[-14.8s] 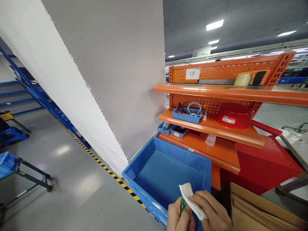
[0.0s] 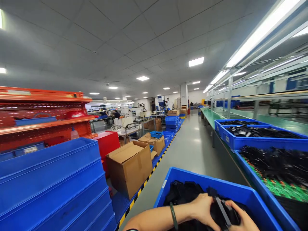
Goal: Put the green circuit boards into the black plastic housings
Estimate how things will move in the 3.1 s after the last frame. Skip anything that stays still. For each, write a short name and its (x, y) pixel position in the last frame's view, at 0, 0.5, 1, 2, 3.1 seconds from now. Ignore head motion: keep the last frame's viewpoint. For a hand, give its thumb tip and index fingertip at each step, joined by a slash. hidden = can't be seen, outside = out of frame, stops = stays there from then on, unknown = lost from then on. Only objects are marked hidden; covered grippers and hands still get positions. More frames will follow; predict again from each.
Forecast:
bunch of black plastic housings: (223, 214) outside hidden hidden hidden
left hand: outside/(222, 206) outside unknown
right hand: (227, 220)/(220, 204) outside unknown

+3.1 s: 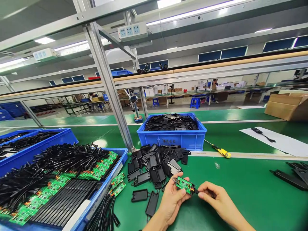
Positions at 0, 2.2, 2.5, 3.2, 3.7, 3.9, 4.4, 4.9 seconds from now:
green circuit board with black cables: (185, 185) hidden (185, 183) (189, 193) (185, 187) (185, 185) (188, 187) (192, 191)
black plastic housing base: (183, 187) hidden (184, 182) (189, 192) (185, 186) (185, 184) (188, 186) (191, 191)
black plastic housing cover: hidden hidden hidden hidden hidden hidden (199, 183) (197, 194)

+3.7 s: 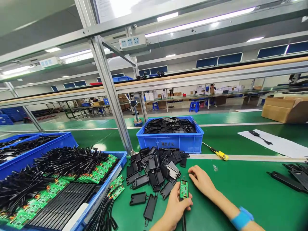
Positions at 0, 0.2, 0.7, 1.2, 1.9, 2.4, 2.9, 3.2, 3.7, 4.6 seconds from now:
green circuit board with black cables: (184, 189) (184, 188) (187, 188) (190, 193) hidden hidden hidden hidden hidden hidden
black plastic housing base: (184, 188) (183, 186) (187, 188) (190, 193) (192, 196) (207, 179) hidden hidden hidden hidden
black plastic housing cover: hidden hidden (198, 186) (195, 196) (192, 198) (206, 178) (227, 178) (241, 179) (271, 179) (271, 179)
green circuit board with black cables: hidden hidden hidden hidden hidden hidden hidden hidden (206, 170) (189, 187)
left hand: (193, 196)/(183, 183) (192, 194)/(183, 182) (197, 200)/(189, 187) (205, 214)/(199, 195) (201, 206)/(199, 199) (207, 230)/(197, 188) (100, 214)/(107, 204) (121, 195)/(125, 192) (163, 178)/(169, 167) (188, 192)/(188, 184)
right hand: (190, 173)/(189, 175) (183, 163)/(184, 164) (205, 181)/(202, 179) (198, 187)/(199, 189) (195, 182)/(195, 195) (214, 190)/(210, 181) (204, 188)/(198, 181) (193, 203)/(189, 199) (207, 176)/(204, 186) (197, 196)/(193, 190)

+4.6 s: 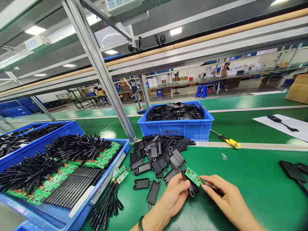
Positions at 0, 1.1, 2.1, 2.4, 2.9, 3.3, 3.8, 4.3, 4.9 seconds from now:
green circuit board with black cables: (193, 176) (189, 182) (187, 183) (187, 184) (193, 189) stops
left hand: (192, 183)/(193, 174) (195, 183)/(190, 174) (186, 177)/(184, 176) (188, 178)/(185, 177) (197, 195)/(198, 197) (196, 194)/(198, 199) stops
right hand: (202, 186)/(198, 179) (203, 192)/(195, 184) (196, 189)/(203, 202) (195, 188)/(205, 201) (201, 189)/(195, 186) stops

